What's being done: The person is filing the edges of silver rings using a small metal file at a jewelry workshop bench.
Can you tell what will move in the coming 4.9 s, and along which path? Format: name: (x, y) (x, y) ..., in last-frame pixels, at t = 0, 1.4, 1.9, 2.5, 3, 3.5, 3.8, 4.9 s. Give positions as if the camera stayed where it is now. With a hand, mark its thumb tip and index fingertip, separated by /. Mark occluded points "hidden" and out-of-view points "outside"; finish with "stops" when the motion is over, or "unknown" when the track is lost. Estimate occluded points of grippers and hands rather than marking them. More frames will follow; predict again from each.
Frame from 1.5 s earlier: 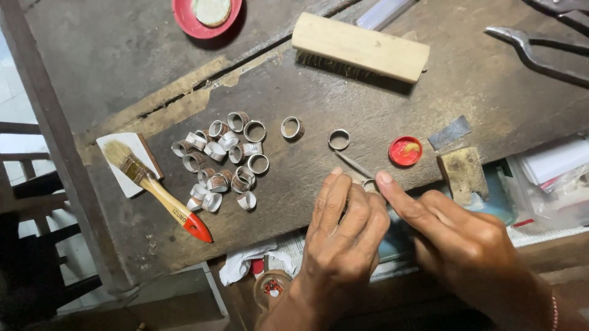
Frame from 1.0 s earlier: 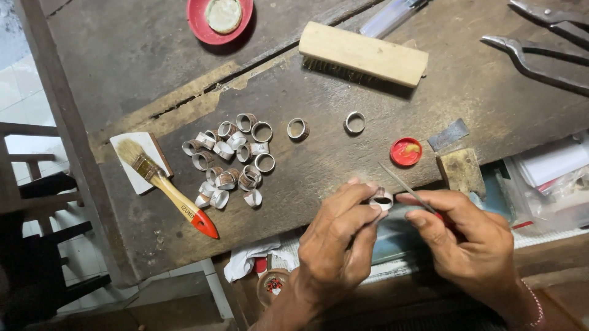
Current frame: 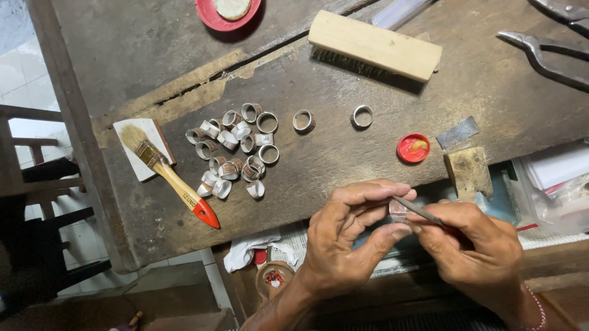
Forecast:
small metal file: (420, 211) (388, 173) (389, 176) (391, 177) (374, 182) (384, 190) (384, 189) (369, 175)
silver ring: (399, 209) (380, 204) (374, 184) stops
left hand: (406, 233)/(387, 195) (396, 217)/(380, 186) (387, 197)/(365, 168) (382, 194)/(375, 192) (379, 198)/(377, 192) (381, 192)/(377, 193) (381, 196)/(376, 191) (379, 201)/(373, 200)
right hand: (421, 225)/(421, 213) (424, 206)/(408, 177) (430, 213)/(409, 183) (428, 224)/(415, 193) (432, 226)/(402, 196) (440, 236)/(412, 210) (440, 241)/(408, 207) (432, 223)/(393, 191)

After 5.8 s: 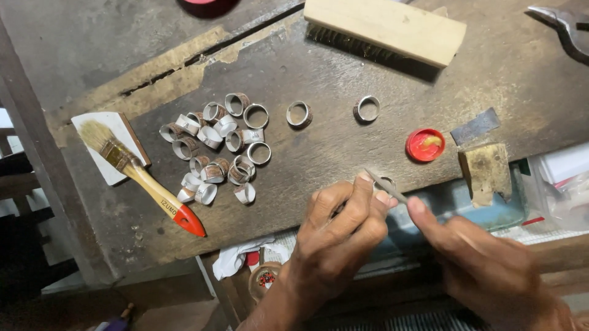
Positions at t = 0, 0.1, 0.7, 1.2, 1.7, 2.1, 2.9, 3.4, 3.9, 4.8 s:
small metal file: (387, 187) (367, 170) (371, 168) (378, 179) (376, 181) (369, 180) (372, 180) (361, 174) (367, 172) (361, 171)
left hand: (384, 211)/(379, 214) (386, 204)/(377, 213) (391, 206)/(381, 212) (388, 202)/(377, 219) (385, 208)/(379, 208) (386, 210)/(379, 211) (386, 209)/(384, 207) (377, 223)/(383, 208) (384, 216)/(382, 209) (381, 217)/(382, 207)
right hand: (452, 240)/(415, 209) (434, 216)/(397, 190) (441, 216)/(404, 189) (446, 229)/(412, 196) (450, 224)/(409, 200) (442, 223)/(404, 199) (448, 223)/(408, 197) (439, 214)/(394, 190) (452, 211)/(399, 188) (451, 217)/(392, 186)

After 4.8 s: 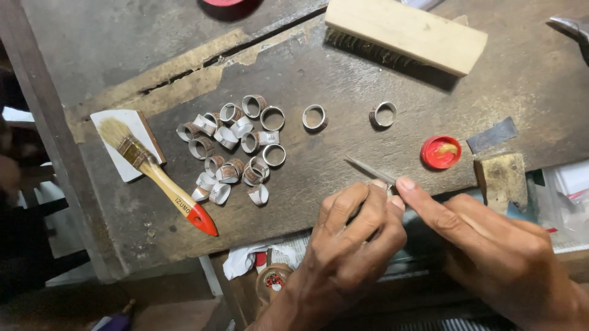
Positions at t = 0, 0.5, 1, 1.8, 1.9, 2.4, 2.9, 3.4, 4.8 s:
small metal file: (374, 172) (412, 199) (402, 195) (391, 173) (407, 196) (401, 190) (407, 180) (410, 189) (409, 199)
silver ring: (394, 190) (399, 191) (399, 191) (397, 193) (398, 192) (399, 192) (405, 199) stops
left hand: (398, 219)/(397, 209) (407, 208)/(399, 208) (404, 201)/(401, 207) (404, 214)/(397, 209) (405, 205)/(399, 205) (407, 209)/(401, 208) (403, 215)/(406, 203) (417, 212)/(403, 198) (417, 211)/(409, 208)
right hand: (464, 221)/(406, 188) (501, 247)/(439, 218) (483, 259)/(442, 211) (469, 223)/(422, 193) (482, 239)/(441, 214) (467, 245)/(430, 210) (451, 228)/(442, 194) (446, 232)/(441, 196) (464, 244)/(434, 220)

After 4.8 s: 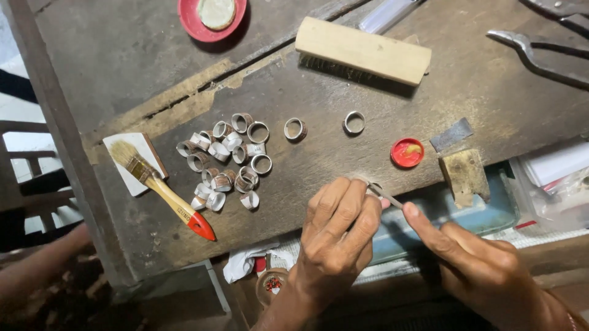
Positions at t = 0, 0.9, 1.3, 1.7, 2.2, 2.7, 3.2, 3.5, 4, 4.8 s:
small metal file: (388, 197) (374, 185) (386, 192) (391, 195) (372, 178) (382, 173) (372, 182) (363, 169) (376, 174) (369, 176)
left hand: (382, 203)/(377, 202) (376, 203)/(375, 200) (375, 206)/(373, 201) (373, 203)/(370, 206) (370, 204)/(370, 203) (378, 198)/(372, 199) (375, 201)/(371, 199) (368, 210)/(375, 199) (383, 202)/(373, 201) (367, 208)/(373, 203)
right hand: (441, 235)/(410, 214) (428, 232)/(399, 204) (440, 239)/(408, 210) (434, 237)/(407, 207) (428, 221)/(395, 195) (432, 223)/(410, 190) (430, 232)/(398, 200) (415, 223)/(390, 185) (430, 226)/(406, 191) (430, 219)/(394, 190)

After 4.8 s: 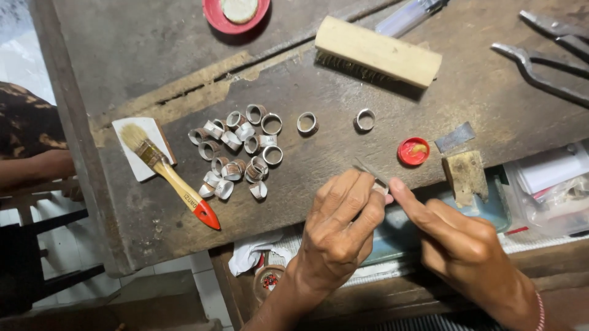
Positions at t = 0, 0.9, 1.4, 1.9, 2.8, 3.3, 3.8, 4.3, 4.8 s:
small metal file: (373, 176) (371, 172) (386, 179) (391, 188) (384, 189) (375, 179) (376, 179) (383, 187) (373, 174)
right hand: (429, 219)/(398, 189) (420, 219)/(396, 189) (422, 217)/(412, 188) (423, 229)/(412, 197) (431, 236)/(403, 207) (429, 228)/(394, 198) (433, 227)/(396, 197) (430, 236)/(405, 208) (423, 220)/(394, 194)

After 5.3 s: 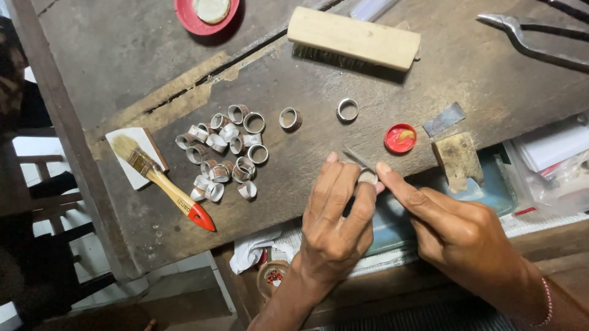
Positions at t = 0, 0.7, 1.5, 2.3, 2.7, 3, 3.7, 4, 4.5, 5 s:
small metal file: (362, 160) (390, 179) (385, 180) (380, 175) (361, 156) (360, 155) (362, 164) stops
left hand: (376, 188)/(370, 184) (399, 199)/(357, 183) (369, 188)/(364, 189) (367, 187)/(364, 182) (366, 189)/(365, 183) (363, 190)/(366, 181) (374, 200)/(368, 194) (370, 196)/(363, 188) stops
right hand: (406, 211)/(386, 176) (426, 225)/(409, 192) (446, 224)/(413, 197) (459, 216)/(403, 189) (439, 200)/(388, 173) (436, 208)/(387, 176) (408, 205)/(388, 178) (405, 199)/(384, 174) (402, 198)/(385, 173) (413, 198)/(389, 176)

